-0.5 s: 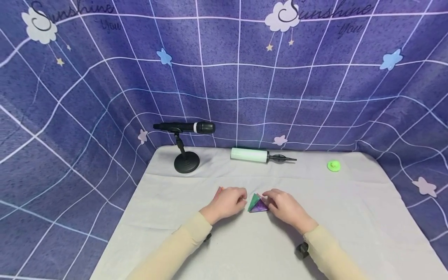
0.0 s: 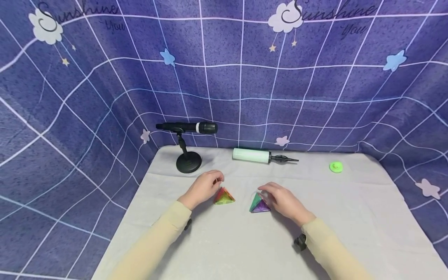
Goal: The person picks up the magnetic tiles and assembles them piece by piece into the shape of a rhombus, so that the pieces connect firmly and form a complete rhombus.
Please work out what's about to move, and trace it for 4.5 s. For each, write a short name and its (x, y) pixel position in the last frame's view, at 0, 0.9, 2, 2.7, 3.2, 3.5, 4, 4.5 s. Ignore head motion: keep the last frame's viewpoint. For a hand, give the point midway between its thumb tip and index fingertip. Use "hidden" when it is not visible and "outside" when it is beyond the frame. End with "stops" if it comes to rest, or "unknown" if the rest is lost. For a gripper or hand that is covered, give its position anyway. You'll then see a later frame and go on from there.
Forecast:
red, orange and lime magnetic tile pyramid: (225, 197) (225, 197) (226, 197) (228, 198) (236, 201) (241, 202) stops
left hand: (217, 182) (219, 189) (217, 193) (221, 197) (230, 200) (233, 201) stops
right hand: (260, 192) (254, 197) (267, 204) (266, 205) (260, 204) (256, 204) stops

